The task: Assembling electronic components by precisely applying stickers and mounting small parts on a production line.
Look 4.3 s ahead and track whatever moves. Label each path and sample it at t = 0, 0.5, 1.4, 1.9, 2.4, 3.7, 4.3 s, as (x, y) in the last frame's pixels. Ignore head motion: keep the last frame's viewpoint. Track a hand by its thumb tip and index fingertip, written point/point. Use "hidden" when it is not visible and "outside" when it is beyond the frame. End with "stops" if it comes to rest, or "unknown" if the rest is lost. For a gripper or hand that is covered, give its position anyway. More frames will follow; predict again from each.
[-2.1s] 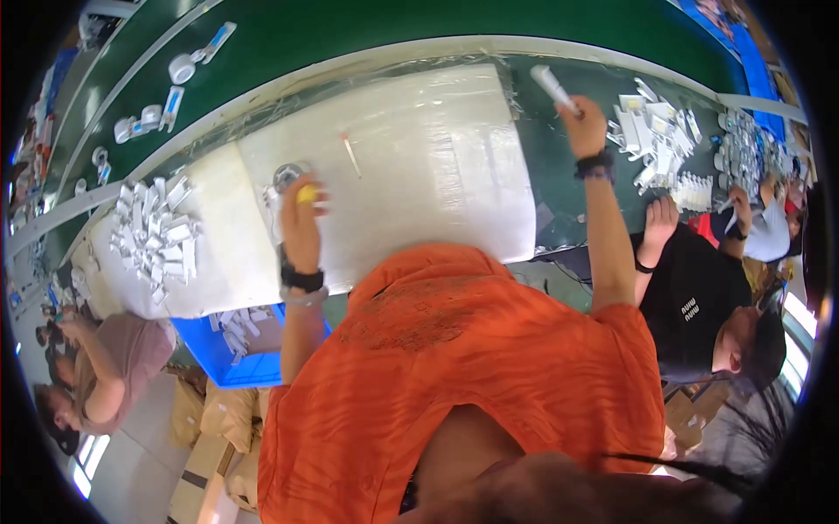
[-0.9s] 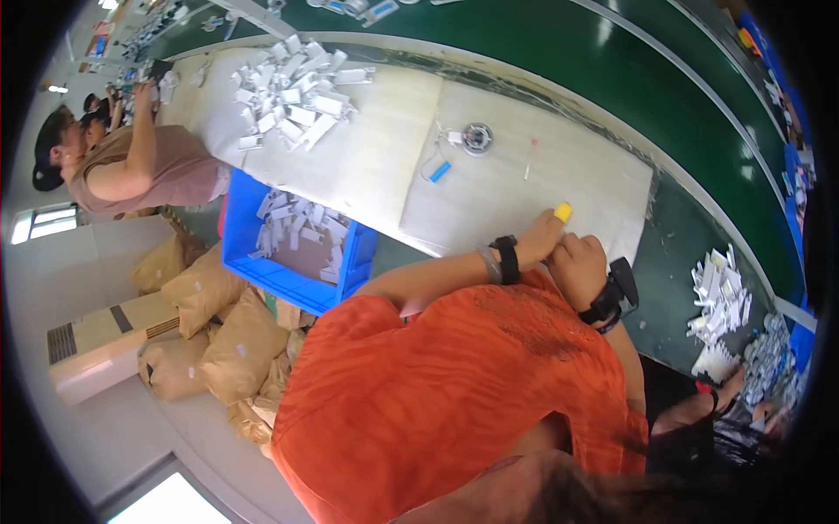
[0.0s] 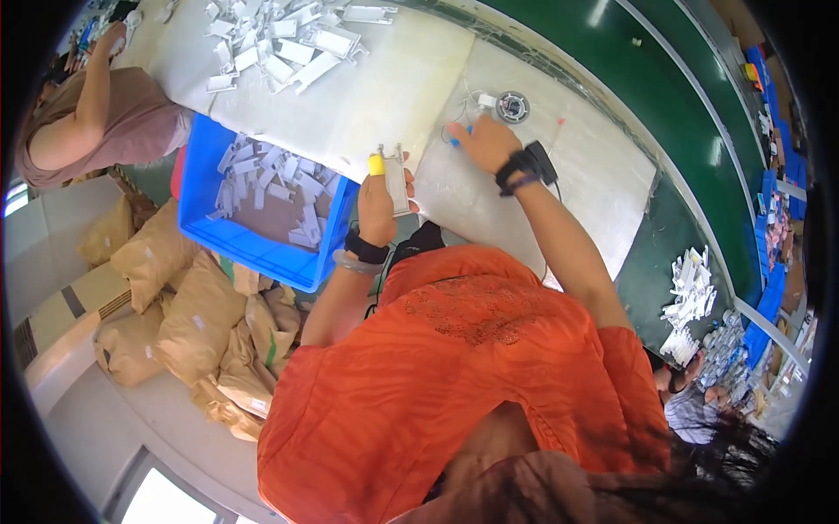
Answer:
white rectangular plastic housing: (395, 179) (416, 173) (452, 181) (470, 173) (571, 210) (624, 237) (621, 241)
round white head with wired blue battery: (511, 106) (518, 112) (503, 126) hidden hidden (646, 244) (638, 247)
left hand: (387, 168)/(407, 158) (402, 156)/(427, 154) (445, 161)/(465, 166) (479, 184)/(488, 162) (561, 224)/(579, 200) (610, 249)/(624, 235) (618, 249)/(620, 240)
right hand: (454, 132)/(478, 139) (473, 150)/(481, 144) (460, 183)/(468, 171) (506, 183)/(509, 178) (578, 243)/(581, 243) (616, 252)/(628, 249) (616, 254)/(627, 252)

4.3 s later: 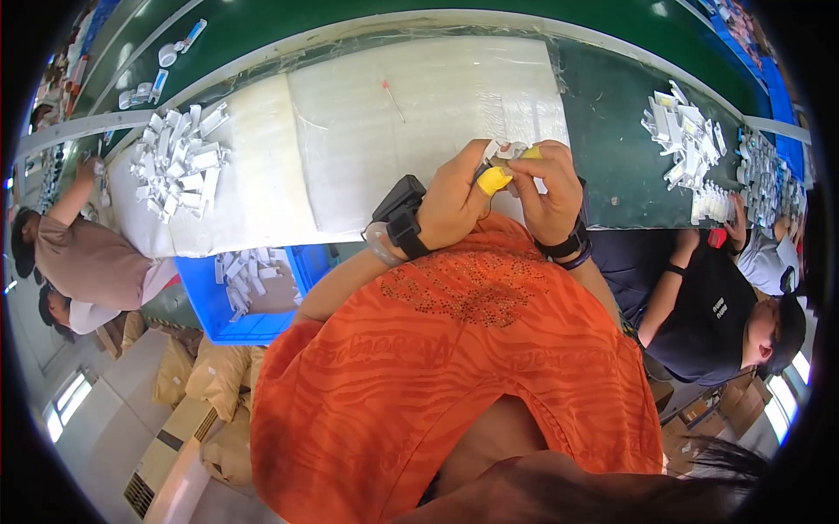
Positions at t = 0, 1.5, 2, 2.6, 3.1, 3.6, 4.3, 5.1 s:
white rectangular plastic housing: (489, 160) outside stops
round white head with wired blue battery: (516, 152) outside stops
round white head with wired blue battery: hidden hidden hidden hidden (748, 183) (749, 178) (750, 182) (739, 77)
round white head with wired blue battery: hidden hidden hidden (736, 179) (738, 183) (736, 182) (736, 188) (736, 96)
left hand: (498, 169)/(506, 154) (624, 66)/(654, 66) unknown
right hand: (511, 172)/(516, 164) (632, 139)/(639, 128) (725, 145)/(723, 146) (744, 177)/(745, 190) (744, 173)/(750, 190) (742, 173)/(755, 184) (746, 175)/(756, 187) (728, 85)/(741, 71)

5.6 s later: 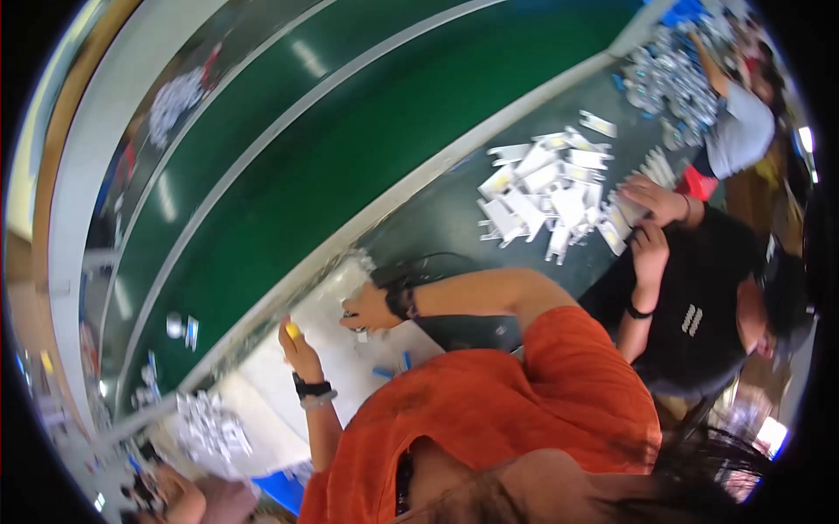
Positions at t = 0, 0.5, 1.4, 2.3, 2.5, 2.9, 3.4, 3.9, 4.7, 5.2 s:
round white head with wired blue battery: hidden hidden hidden hidden (676, 102) (625, 39) (298, 317) (314, 332) stops
round white head with wired blue battery: hidden hidden (652, 115) (643, 111) (656, 108) (619, 58) (309, 283) (320, 300) (334, 319) (334, 319)
left hand: (292, 330)/(286, 316) (436, 225)/(426, 194) (484, 230)/(460, 207) (478, 226)/(462, 203) (465, 219)/(465, 200) (474, 215)/(469, 187) (381, 396)/(391, 375) (331, 387)/(334, 374) (423, 209)/(420, 192) (416, 228)/(416, 205)
right hand: (372, 334)/(344, 325) (492, 121)/(490, 104) (654, 96)/(670, 101) (642, 104)/(662, 111) (658, 98)/(675, 103) (626, 54)/(631, 35) (331, 315)/(289, 295) (340, 328)/(309, 317) (646, 124)/(656, 125) (662, 113)/(668, 122)

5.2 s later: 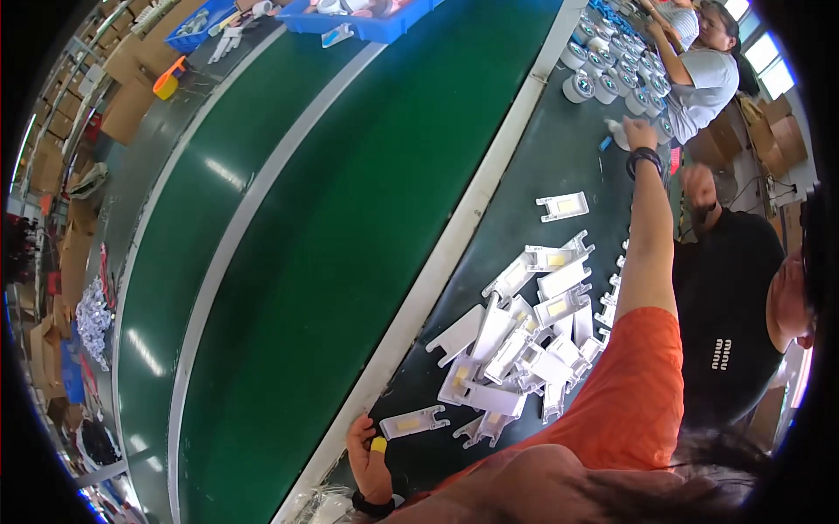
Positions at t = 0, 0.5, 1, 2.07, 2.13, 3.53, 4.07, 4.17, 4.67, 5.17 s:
round white head with wired blue battery: (578, 86) (580, 83) (554, 93) outside outside outside outside stops
round white head with wired blue battery: (621, 132) (586, 113) (556, 129) hidden hidden outside outside outside outside outside
left hand: (379, 446)/(367, 421) (384, 445)/(373, 420) (372, 433)/(364, 404) outside outside outside outside outside outside outside
right hand: (612, 117)/(620, 122) (566, 76)/(595, 76) (531, 108)/(554, 83) outside outside outside outside outside outside outside

